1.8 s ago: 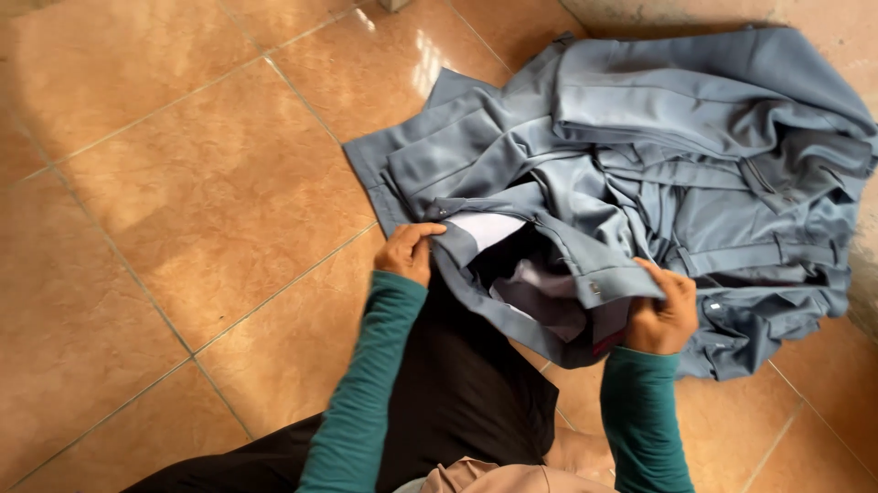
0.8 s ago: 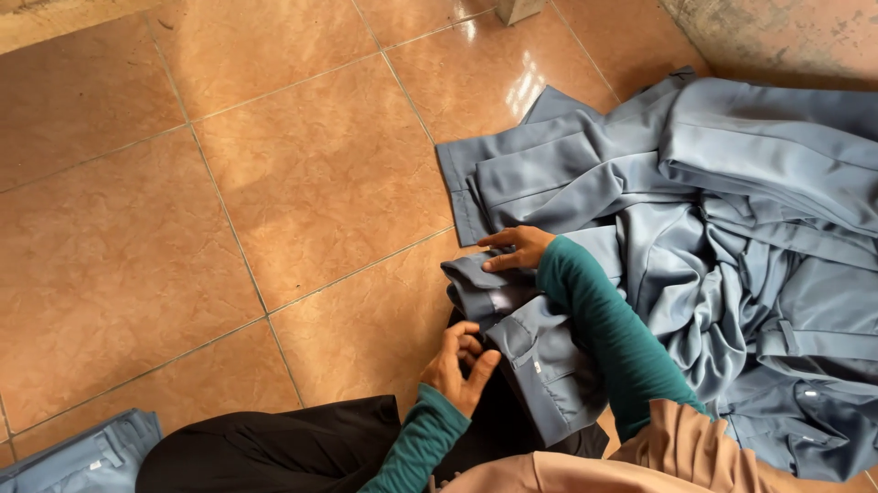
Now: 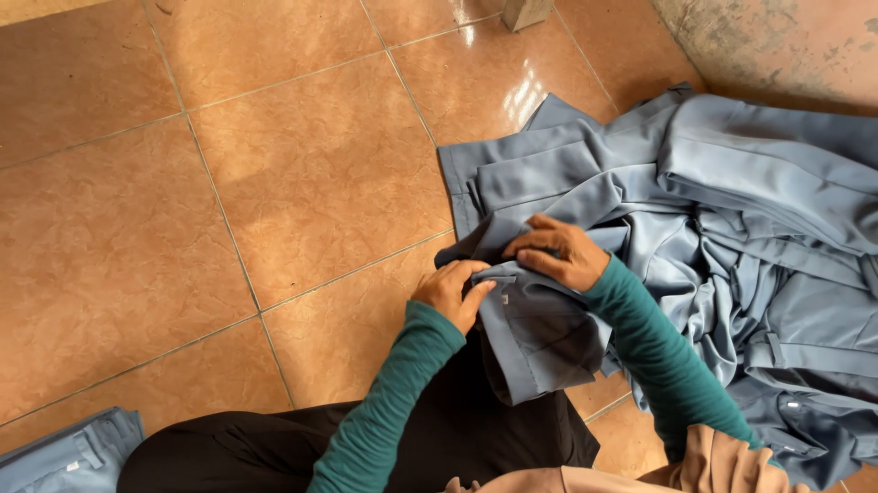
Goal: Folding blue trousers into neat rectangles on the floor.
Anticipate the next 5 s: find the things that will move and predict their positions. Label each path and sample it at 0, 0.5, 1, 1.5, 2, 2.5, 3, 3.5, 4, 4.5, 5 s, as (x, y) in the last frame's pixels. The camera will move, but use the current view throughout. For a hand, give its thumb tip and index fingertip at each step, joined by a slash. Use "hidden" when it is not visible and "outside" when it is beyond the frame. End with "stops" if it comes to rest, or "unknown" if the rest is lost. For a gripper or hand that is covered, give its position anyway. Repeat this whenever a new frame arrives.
blue trousers: (556, 322) (566, 304) (546, 267) (538, 202) (463, 240) (497, 248) (452, 257) (413, 250) (320, 266) (223, 330) (247, 309)
left hand: (490, 288)/(486, 272) (491, 257)/(516, 225) (458, 225)/(477, 199) (412, 126)/(430, 86) (285, 260)/(285, 245) (295, 310)/(303, 283) (184, 308)/(176, 277) (328, 339)/(319, 278) (235, 324)/(233, 299) (130, 388)/(120, 367) (247, 328)/(240, 297)
right hand: (525, 253)/(511, 254) (529, 246)/(538, 261) (570, 264)/(577, 258) (602, 162)/(608, 179) (493, 231)/(493, 227) (597, 309)/(608, 269) (617, 287)/(628, 264) (502, 251)/(481, 224) (393, 277)/(383, 267) (451, 284)/(440, 262) (454, 245)/(447, 233)

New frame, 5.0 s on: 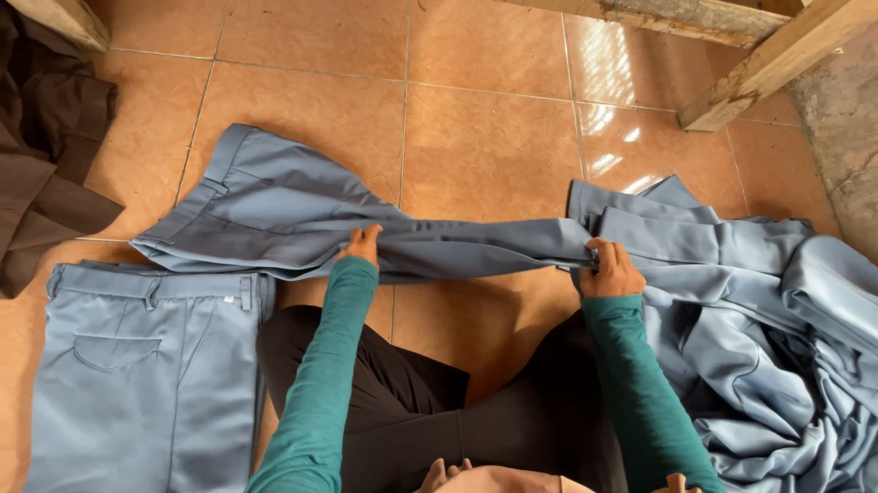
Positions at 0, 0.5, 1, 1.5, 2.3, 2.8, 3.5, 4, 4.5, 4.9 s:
blue trousers: (391, 244) (373, 248) (380, 238) (368, 224) (366, 225) (369, 194) (332, 237) (326, 242) (329, 245) (342, 247)
left hand: (371, 262)/(377, 236) (361, 291)/(369, 277) (354, 246)/(362, 240) (334, 237)/(342, 229) (330, 222)/(335, 216) (271, 173)/(274, 168) (339, 250)/(326, 242) (394, 299)/(385, 275) (398, 300)/(392, 276) (445, 319)/(442, 326)
right hand: (585, 263)/(587, 249) (511, 319)/(510, 287) (474, 323)/(477, 300) (508, 284)/(507, 281) (506, 331)/(513, 310) (609, 214)/(612, 197) (517, 298)/(536, 281) (479, 296)/(477, 282) (504, 297)/(528, 284) (533, 273)/(534, 264)

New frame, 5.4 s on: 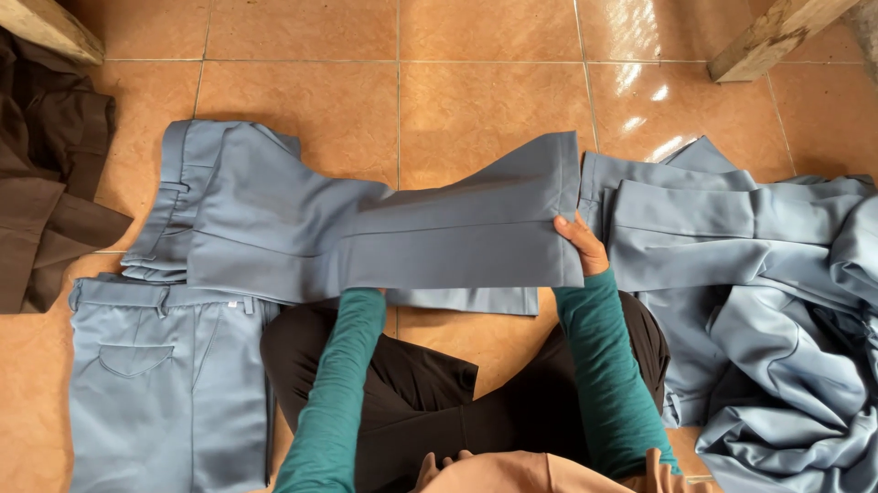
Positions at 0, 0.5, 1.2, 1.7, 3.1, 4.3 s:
blue trousers: (350, 230) (344, 236) (337, 237) (336, 233) (378, 226) (401, 228)
left hand: (417, 302)/(403, 289) (400, 287)/(379, 284) (310, 255)/(314, 271) (324, 267)/(278, 289) (428, 251)/(440, 246) (419, 278)/(399, 269)
right hand: (559, 228)/(556, 201) (536, 270)/(545, 255) (536, 262)/(541, 257) (519, 265)/(542, 253) (535, 213)/(532, 194) (557, 281)/(573, 260)

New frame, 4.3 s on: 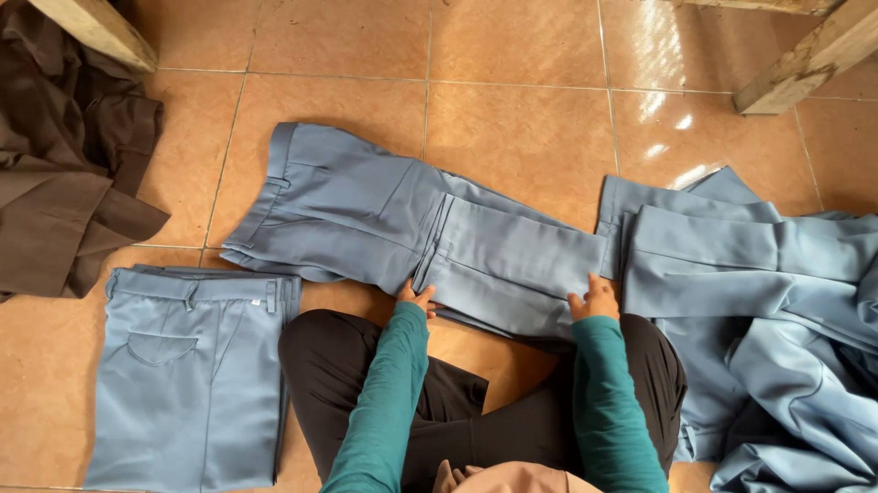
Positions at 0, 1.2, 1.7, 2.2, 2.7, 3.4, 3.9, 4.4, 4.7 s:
blue trousers: (418, 236) (466, 234) (460, 231) (467, 229) (457, 216) (450, 232) (445, 226) (466, 233) (461, 233)
left hand: (434, 285)/(414, 276) (464, 298)/(464, 287) (321, 280)/(279, 280) (302, 274)/(295, 274) (327, 239)/(296, 259) (278, 233)/(294, 255) (305, 226)/(260, 243) (445, 268)/(446, 261) (483, 286)/(468, 262)
right hand: (570, 295)/(587, 275) (639, 279)/(645, 253) (404, 276)/(402, 258) (370, 271)/(369, 259) (412, 208)/(415, 209) (359, 300)/(350, 283) (448, 269)/(441, 254) (641, 278)/(649, 268) (624, 277)/(631, 265)

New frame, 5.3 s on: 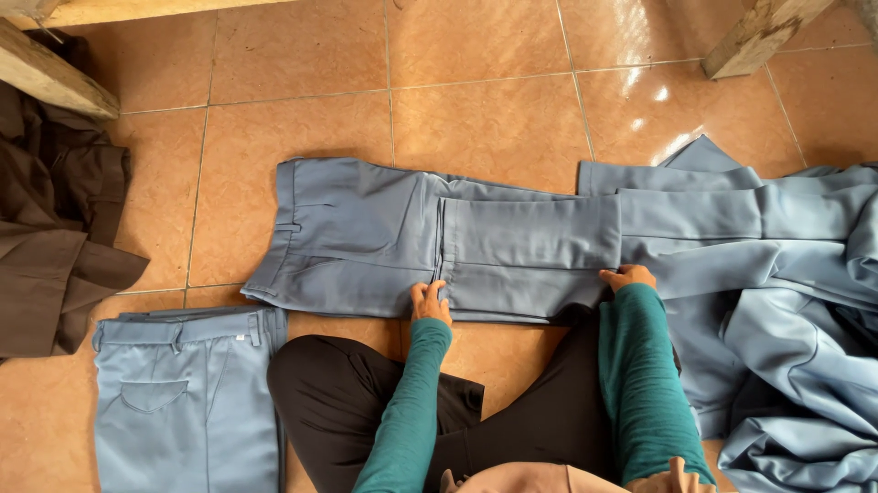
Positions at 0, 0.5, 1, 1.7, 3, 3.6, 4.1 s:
blue trousers: (432, 246) (467, 244) (435, 263) (476, 253) (471, 266) (412, 282) (431, 264)
left hand: (446, 302)/(444, 286) (486, 330)/(482, 296) (523, 356)/(519, 348) (412, 284)/(400, 282) (421, 304)/(398, 304) (382, 304)/(363, 294) (448, 230)/(432, 211)
right hand: (601, 273)/(618, 270) (631, 240)/(635, 241) (438, 273)/(433, 258) (543, 276)/(532, 252) (530, 288)/(528, 255) (495, 336)/(484, 303) (500, 315)/(507, 286)

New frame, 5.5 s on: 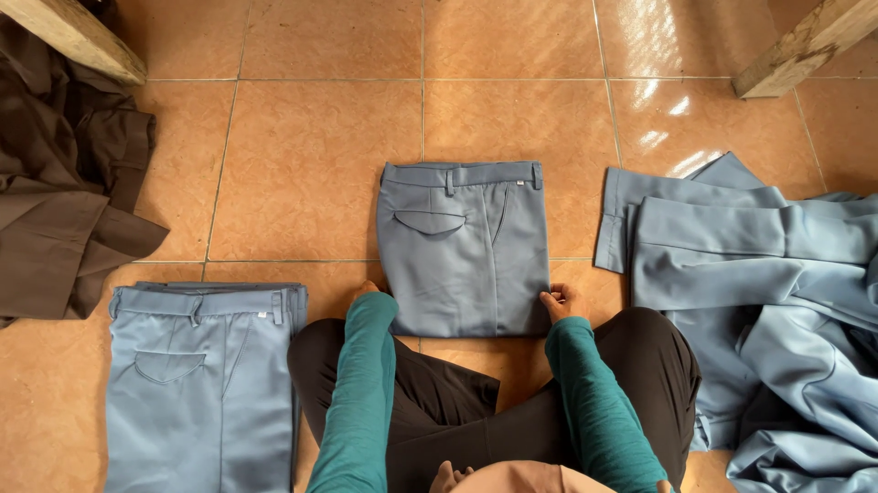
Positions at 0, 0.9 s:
left hand: (360, 282)/(351, 277) (383, 271)/(376, 262)
right hand: (541, 295)/(548, 290) (527, 308)/(547, 279)

